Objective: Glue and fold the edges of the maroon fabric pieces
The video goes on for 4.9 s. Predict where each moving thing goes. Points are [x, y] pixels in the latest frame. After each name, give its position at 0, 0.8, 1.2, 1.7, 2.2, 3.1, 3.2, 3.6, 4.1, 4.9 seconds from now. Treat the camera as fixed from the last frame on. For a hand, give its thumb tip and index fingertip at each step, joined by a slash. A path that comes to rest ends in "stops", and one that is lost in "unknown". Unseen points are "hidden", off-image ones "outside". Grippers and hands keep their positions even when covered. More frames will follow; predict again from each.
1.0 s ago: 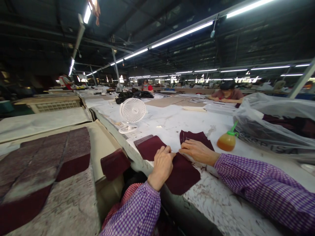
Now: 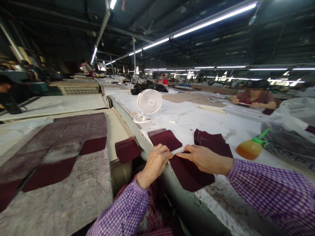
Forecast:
maroon fabric piece: [190, 173] [191, 172] [195, 167] [214, 148] [213, 140] stops
maroon fabric piece: [165, 139] [165, 139] [165, 139] [167, 138] [134, 126] [193, 171] [192, 165] [186, 161] [189, 162] [191, 162]
left hand: [171, 154]/[174, 156] [163, 147]/[166, 147] [175, 150]/[172, 146] [167, 141]/[170, 143] [131, 129]/[131, 130] [185, 154]/[186, 150] [184, 151]/[185, 146] [183, 147]/[185, 148] [177, 140]/[178, 140] [181, 149]/[183, 150]
right hand: [194, 157]/[177, 155] [185, 156]/[170, 152] [190, 151]/[190, 150] [208, 132]/[203, 129] [165, 142]/[163, 139] [192, 151]/[188, 146] [193, 148]/[189, 146] [194, 147]/[191, 147] [199, 155]/[199, 156] [192, 143]/[188, 143]

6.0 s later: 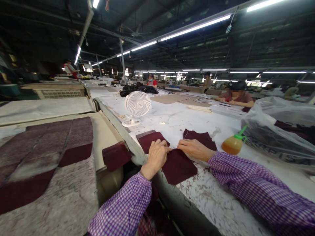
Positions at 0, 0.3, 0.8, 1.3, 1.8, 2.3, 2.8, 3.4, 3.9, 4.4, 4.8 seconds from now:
maroon fabric piece: [178, 167] [179, 165] [177, 166] [177, 166] [177, 167] [178, 164] [201, 146] [201, 141] stops
maroon fabric piece: [150, 140] [150, 140] [150, 140] [150, 140] [150, 140] [150, 140] [150, 140] [151, 139] [126, 141] [197, 188] [190, 179]
left hand: [169, 149]/[172, 153] [169, 149]/[171, 153] [163, 152]/[164, 154] [157, 153]/[158, 156] [152, 153]/[159, 150] [150, 160]/[160, 157] [159, 150]/[158, 149] [142, 137]/[143, 140] [126, 145]/[129, 148] [183, 172]/[185, 173] [176, 158]/[179, 159]
right hand: [181, 149]/[180, 151] [187, 146]/[180, 147] [180, 152]/[171, 152] [179, 154]/[164, 153] [176, 156]/[158, 154] [178, 153]/[174, 143] [202, 132]/[199, 133] [156, 144]/[153, 142] [156, 140]/[154, 140] [187, 163]/[179, 148] [188, 150]/[183, 150]

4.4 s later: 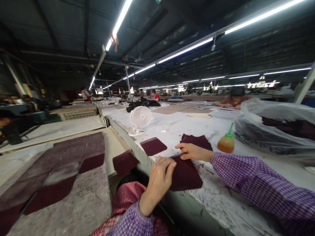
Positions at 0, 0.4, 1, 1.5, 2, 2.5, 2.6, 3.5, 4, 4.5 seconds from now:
left hand: [174, 163]/[177, 164] [173, 157]/[176, 158] [174, 157]/[176, 158] [173, 157]/[176, 157] [174, 157]/[176, 161] [170, 160]/[172, 160] [167, 161]/[169, 162] [158, 163]/[161, 164] [161, 164]/[162, 166] [160, 165]/[163, 162]
right hand: [180, 159]/[175, 149] [182, 150]/[179, 150] [184, 152]/[181, 153] [181, 153]/[181, 154] [184, 154]/[182, 155] [180, 156]/[175, 157] [180, 156]/[175, 157] [181, 161]/[165, 162] [180, 160]/[164, 162] [175, 164]/[164, 153]

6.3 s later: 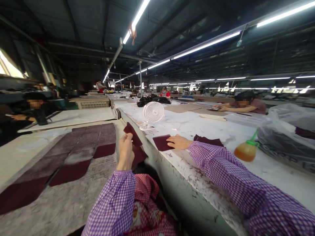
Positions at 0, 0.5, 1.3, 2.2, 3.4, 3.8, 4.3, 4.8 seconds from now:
maroon fabric piece: [134, 141] [192, 165] [198, 170] [195, 173] [195, 173] [194, 174] [191, 172] [192, 174]
left hand: [132, 135]/[132, 136] [193, 179]/[197, 183] [181, 139]/[184, 150] [186, 157]/[188, 158] [187, 158]/[188, 161] [183, 160]/[184, 162] [175, 161]/[177, 161] [172, 161]/[175, 162]
right hand: [168, 144]/[165, 142] [191, 158]/[186, 149] [196, 156]/[185, 145] [196, 152]/[192, 153] [199, 153]/[193, 154] [195, 158]/[188, 158] [197, 161]/[184, 159] [193, 161]/[178, 159]

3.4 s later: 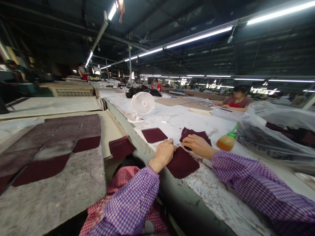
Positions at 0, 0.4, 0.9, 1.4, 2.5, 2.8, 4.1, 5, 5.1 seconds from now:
maroon fabric piece: [182, 163] [181, 164] [178, 163] [178, 164] [197, 142] [195, 142] [195, 138] stops
maroon fabric piece: [154, 135] [154, 135] [154, 135] [154, 135] [154, 135] [154, 133] [179, 163] stops
left hand: [175, 149]/[176, 153] [171, 152]/[172, 153] [163, 152]/[165, 153] [161, 152]/[163, 154] [159, 142]/[157, 140] [153, 140]/[157, 139] [172, 148]/[176, 149] stops
right hand: [186, 145]/[181, 145] [182, 149]/[176, 150] [185, 152]/[173, 151] [181, 152]/[166, 151] [201, 135]/[199, 130] [189, 132]/[187, 130] [182, 144]/[179, 145] [184, 146]/[178, 146] [182, 148]/[174, 148]

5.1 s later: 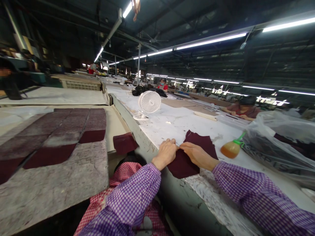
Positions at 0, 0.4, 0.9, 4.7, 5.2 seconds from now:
gray padded board with maroon pieces on it: [63, 149] [63, 149] [63, 149] hidden outside
left hand: [177, 149]/[179, 151] [164, 150]/[166, 152] [163, 150]/[163, 152] unknown
right hand: [186, 150]/[178, 149] [185, 153]/[177, 153] [182, 153]/[171, 151] unknown

